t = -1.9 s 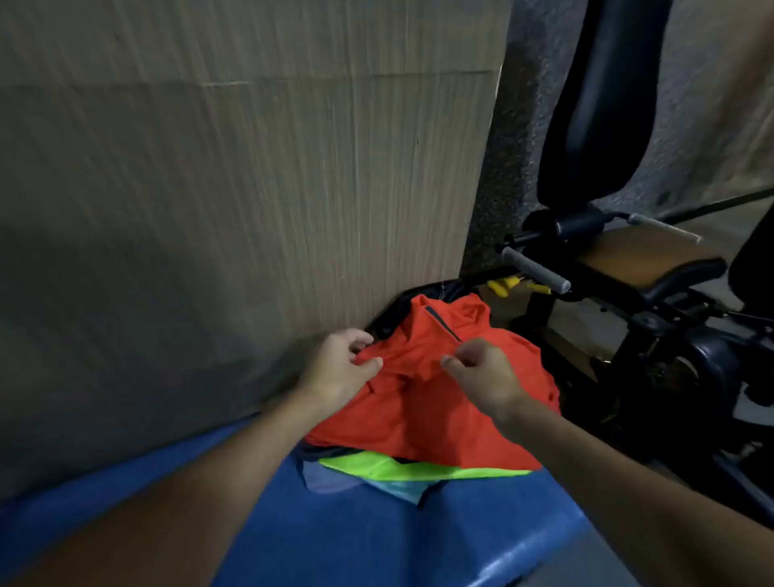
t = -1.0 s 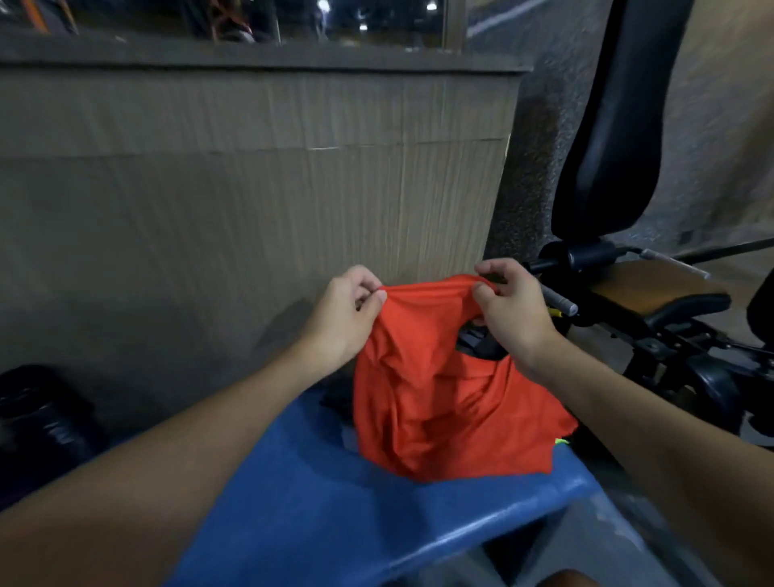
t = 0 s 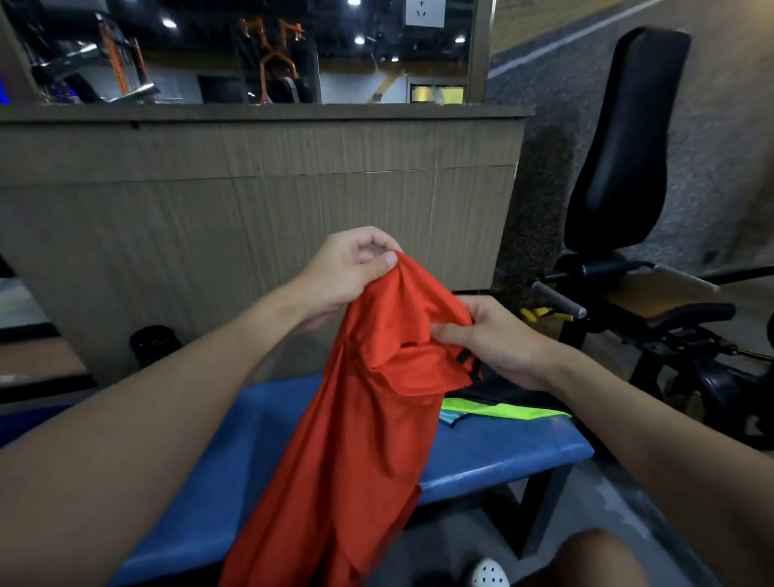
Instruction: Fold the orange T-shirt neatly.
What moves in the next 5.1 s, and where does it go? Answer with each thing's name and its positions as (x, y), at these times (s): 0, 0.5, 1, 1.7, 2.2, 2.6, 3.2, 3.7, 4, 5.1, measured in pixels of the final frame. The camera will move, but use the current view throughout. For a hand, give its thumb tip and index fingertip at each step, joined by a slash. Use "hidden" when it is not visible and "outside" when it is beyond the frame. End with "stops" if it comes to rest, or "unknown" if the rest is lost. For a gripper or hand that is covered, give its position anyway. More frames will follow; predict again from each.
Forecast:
orange T-shirt: (363, 424) (414, 419) (436, 426) (427, 443) (445, 447) (435, 432) (434, 445) (507, 442) (584, 449) (618, 447)
left hand: (395, 258)/(402, 258) (367, 291)/(385, 284) (408, 297)/(412, 300) (392, 316)/(394, 320) (419, 338)/(423, 295) (395, 288)/(396, 291) (411, 293)/(411, 308) (440, 284)/(460, 297) (488, 279)/(512, 292) (557, 257)/(576, 280)
right hand: (426, 330)/(423, 330) (414, 321)/(412, 320) (412, 332)/(426, 326) (412, 330)/(428, 324) (415, 322)/(432, 323) (442, 341)/(451, 353) (478, 344)/(481, 350) (664, 345)/(636, 337) (754, 328)/(718, 329) outside

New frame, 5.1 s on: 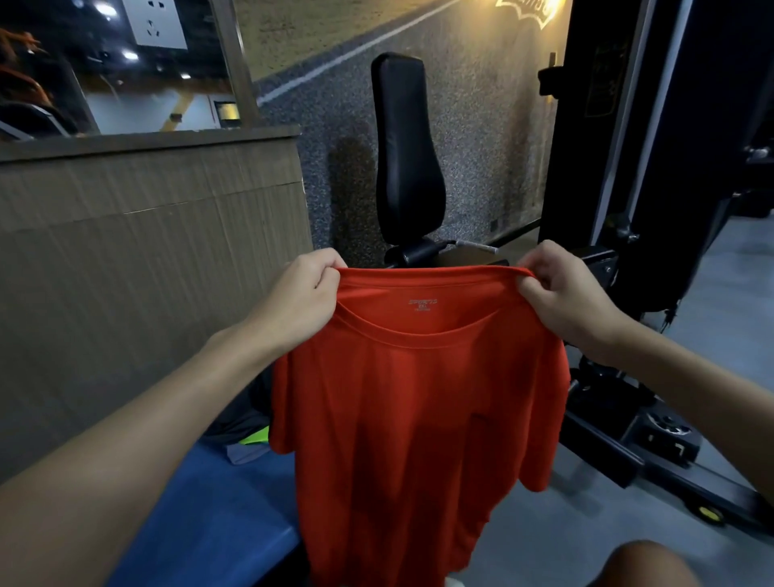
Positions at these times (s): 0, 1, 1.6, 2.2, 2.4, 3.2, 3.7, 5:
orange T-shirt: (411, 418) (411, 429) (406, 432) (434, 423) (416, 432) (363, 436) (348, 464) (132, 478)
left hand: (324, 268)/(345, 284) (319, 292)/(308, 317) (327, 319)/(324, 322) (375, 276)/(356, 313) (402, 279)/(380, 311) (345, 313)/(365, 311) (323, 366)/(332, 350) (108, 330)/(100, 321)
right hand: (518, 275)/(513, 276) (496, 269)/(505, 300) (502, 288)/(494, 307) (450, 282)/(462, 307) (412, 308)/(418, 315) (387, 319)/(376, 278) (334, 329)/(345, 329) (229, 321)/(229, 337)

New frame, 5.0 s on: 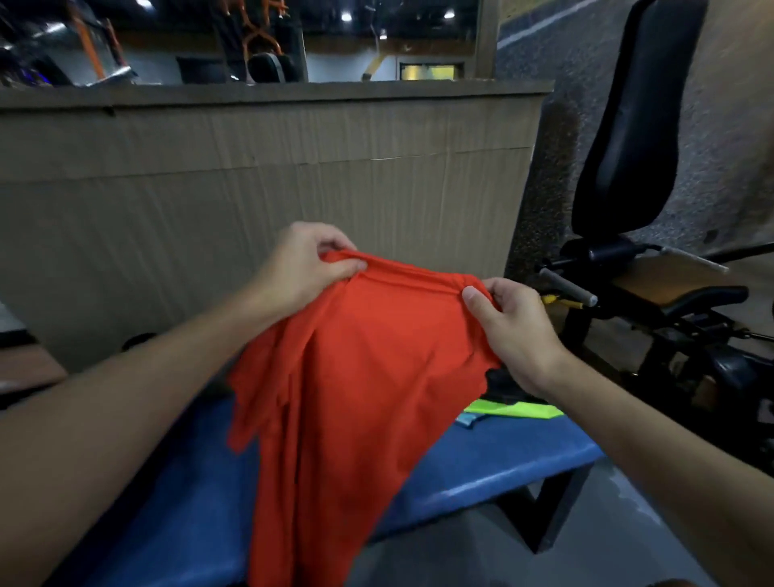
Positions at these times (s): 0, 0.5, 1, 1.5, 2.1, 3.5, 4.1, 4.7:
orange T-shirt: (357, 405) (408, 378) (413, 404) (391, 414) (363, 431) (347, 434) (377, 418) (369, 418)
left hand: (363, 268)/(360, 258) (449, 284)/(442, 284) (453, 353)/(455, 346) (365, 385)/(368, 389) (205, 495)/(204, 484) (222, 433)/(229, 440) (261, 486)/(255, 478) (231, 448)/(230, 443)
right hand: (464, 287)/(460, 303) (501, 297)/(498, 303) (475, 360)/(476, 341) (423, 379)/(417, 370) (262, 478)/(255, 464) (245, 428)/(243, 432) (307, 444)/(293, 448) (293, 422)/(287, 426)

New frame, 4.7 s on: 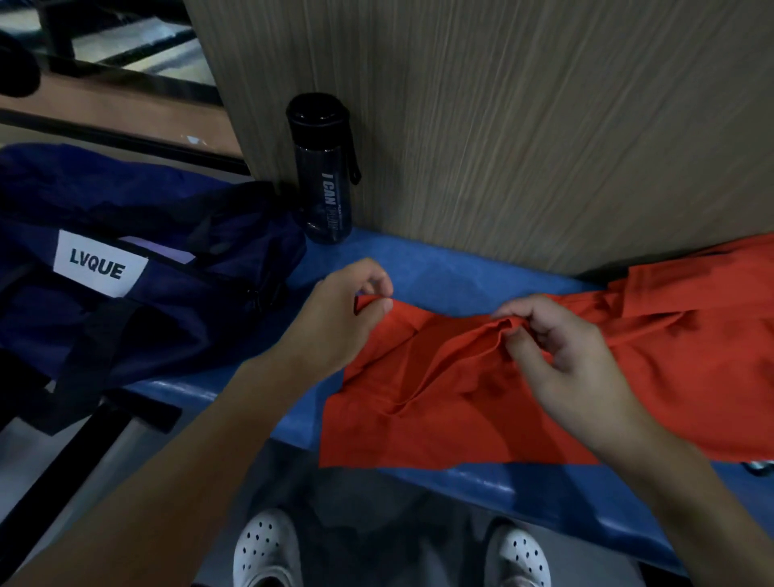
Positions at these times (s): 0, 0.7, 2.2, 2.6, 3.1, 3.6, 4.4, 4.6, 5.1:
orange T-shirt: (617, 375) (590, 375) (565, 373) (584, 375) (602, 378) (604, 370) (592, 370) (591, 374) (568, 375)
left hand: (384, 302)/(390, 298) (365, 282)/(378, 282) (364, 364)/(352, 360) (350, 361)/(338, 377) (351, 390)/(319, 409) (400, 391)/(395, 330) (405, 341)/(408, 308) (418, 377)/(408, 321) (440, 367)/(433, 320)
right hand: (505, 321)/(491, 322) (454, 314)/(447, 320) (449, 389)/(447, 363) (471, 422)/(464, 391) (516, 436)/(524, 439) (477, 405)/(480, 353) (461, 411)/(466, 378) (490, 389)/(496, 345) (473, 390)/(477, 345)

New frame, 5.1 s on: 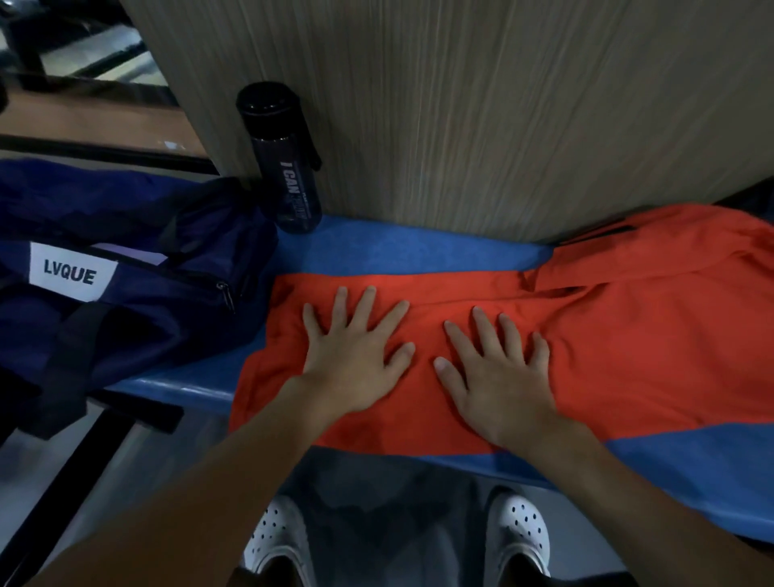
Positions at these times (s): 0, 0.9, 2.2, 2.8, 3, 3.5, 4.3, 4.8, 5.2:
orange T-shirt: (538, 339) (509, 372) (503, 395) (532, 394) (516, 395) (516, 383) (529, 381) (529, 384) (515, 388)
left hand: (412, 342)/(404, 298) (447, 387)/(462, 333) (567, 300)/(532, 269) (561, 304)/(584, 302) (565, 295)/(561, 272) (590, 274)/(594, 261) (581, 290)/(589, 284) (561, 284)/(590, 280) (541, 378)/(577, 347)
right hand: (441, 361)/(449, 318) (498, 383)/(513, 342) (639, 291)/(662, 261) (716, 352)/(688, 349) (692, 303)/(684, 285) (683, 253)/(683, 218) (707, 278)/(715, 225) (668, 312)/(661, 287) (607, 436)/(593, 399)

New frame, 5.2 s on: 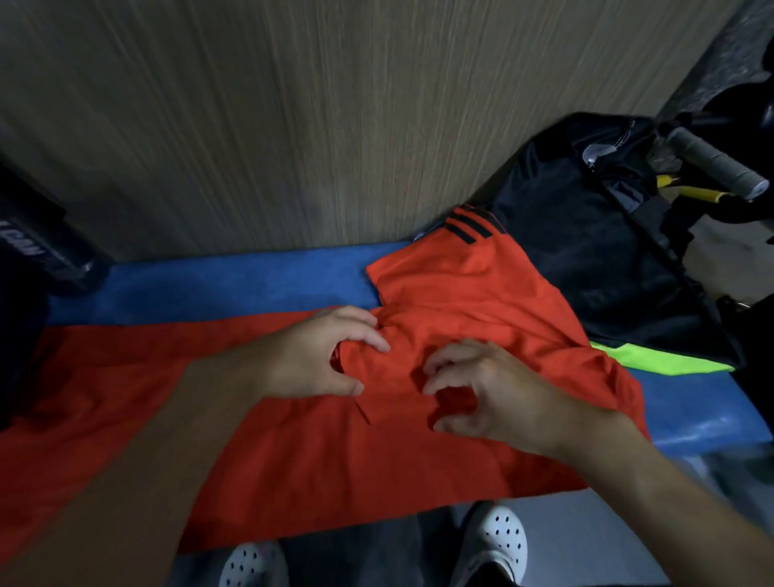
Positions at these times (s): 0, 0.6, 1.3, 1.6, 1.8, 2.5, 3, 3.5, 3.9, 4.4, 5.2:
orange T-shirt: (339, 411) (339, 414) (369, 395) (374, 395) (382, 394) (427, 384) (410, 375) (377, 384) (378, 374) (381, 370) (373, 369)
left hand: (366, 390)/(393, 347) (396, 309)/(387, 317) (410, 257)/(403, 223) (422, 252)/(416, 233) (453, 242)/(442, 226) (447, 190)/(460, 182) (420, 228)/(408, 203) (392, 257)/(382, 258) (393, 231)/(385, 235) (399, 245)/(393, 245) (402, 234)/(407, 227)
right hand: (428, 432)/(417, 395) (481, 275)/(483, 281) (498, 249)/(486, 240) (478, 279)/(492, 262) (482, 295)/(503, 273) (530, 247)/(528, 241) (543, 236)/(548, 225) (462, 210)/(482, 219) (475, 207)/(469, 195) (460, 177)/(477, 191) (476, 186)/(463, 176)

